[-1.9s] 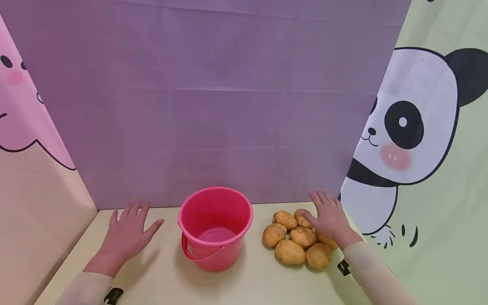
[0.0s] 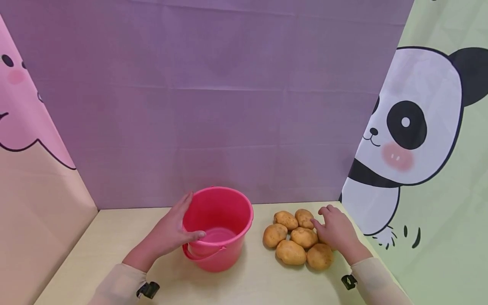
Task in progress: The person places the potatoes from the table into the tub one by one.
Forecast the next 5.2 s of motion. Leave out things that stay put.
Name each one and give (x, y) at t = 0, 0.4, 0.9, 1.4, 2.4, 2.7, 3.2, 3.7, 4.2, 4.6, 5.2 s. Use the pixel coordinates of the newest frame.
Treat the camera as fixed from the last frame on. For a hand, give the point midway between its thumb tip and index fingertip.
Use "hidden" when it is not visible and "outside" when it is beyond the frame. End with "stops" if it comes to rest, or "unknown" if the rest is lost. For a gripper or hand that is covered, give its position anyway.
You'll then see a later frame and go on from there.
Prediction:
small yellow potato: (321, 236) (321, 236) (326, 231) (328, 227) (283, 192) (273, 188) (252, 189) (225, 193) (213, 192) (214, 192) (215, 235)
right hand: (307, 217) (312, 220) (311, 225) (313, 222) (269, 191) (258, 187) (239, 188) (214, 194) (203, 194) stops

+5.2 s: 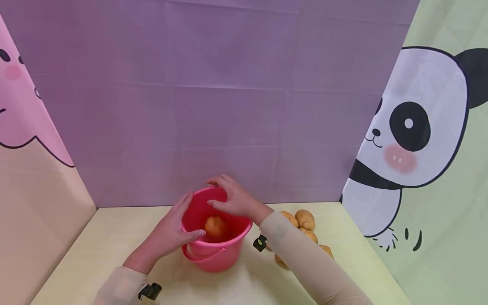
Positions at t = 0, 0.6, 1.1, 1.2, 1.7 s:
right hand: (203, 193) (204, 194) (208, 193) (215, 191) (262, 189)

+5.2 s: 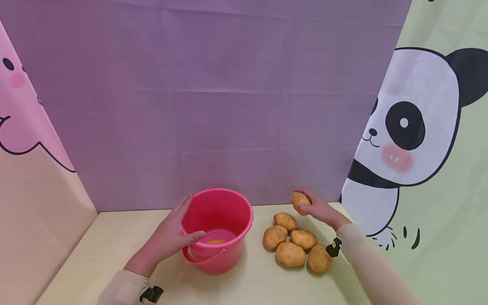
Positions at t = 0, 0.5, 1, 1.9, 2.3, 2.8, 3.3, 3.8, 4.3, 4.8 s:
oval brown-speckled potato: (300, 202) (290, 194) (276, 190) (244, 189) (229, 195) (216, 202) (210, 203) (211, 204) (218, 233) (218, 233)
right hand: (287, 197) (277, 190) (262, 186) (232, 187) (218, 194) (205, 201) (200, 204) (201, 204) stops

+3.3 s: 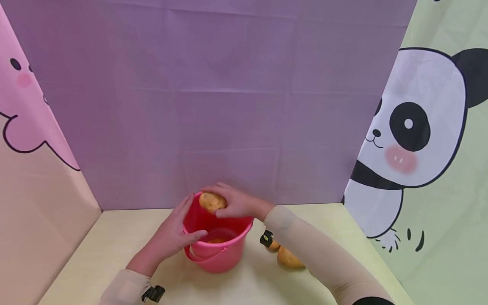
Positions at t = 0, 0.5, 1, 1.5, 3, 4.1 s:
oval brown-speckled potato: (213, 202) (213, 204) (221, 232) stops
right hand: (203, 203) (203, 204) (204, 205) (207, 204) (284, 221) (305, 247)

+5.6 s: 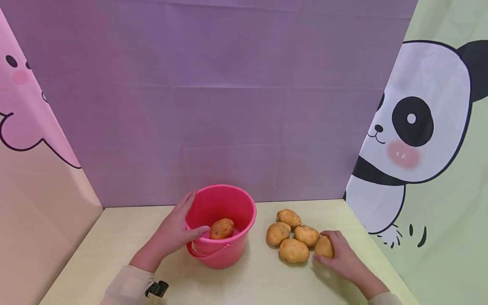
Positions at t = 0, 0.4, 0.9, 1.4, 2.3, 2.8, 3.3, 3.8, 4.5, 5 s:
round tan potato: (324, 247) (319, 237) (307, 223) (289, 211) (248, 195) (228, 191) (215, 192) (210, 193) (209, 197) (210, 233)
right hand: (307, 242) (302, 231) (289, 217) (273, 207) (233, 195) (215, 193) (201, 193) (197, 195) stops

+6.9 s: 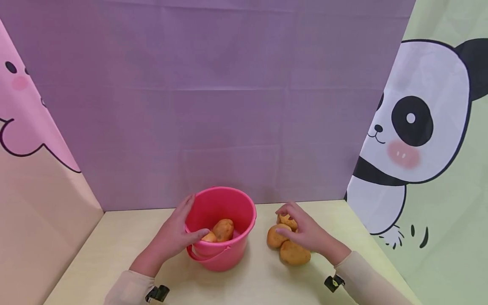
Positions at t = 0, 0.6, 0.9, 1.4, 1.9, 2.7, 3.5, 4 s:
large oval yellow potato: (294, 252) (294, 252) (294, 252) (291, 254) (291, 255) (291, 253) (283, 232) (279, 219)
right hand: (268, 221) (277, 242) (277, 247) (275, 252) (276, 252) (276, 249) (267, 227) (261, 215)

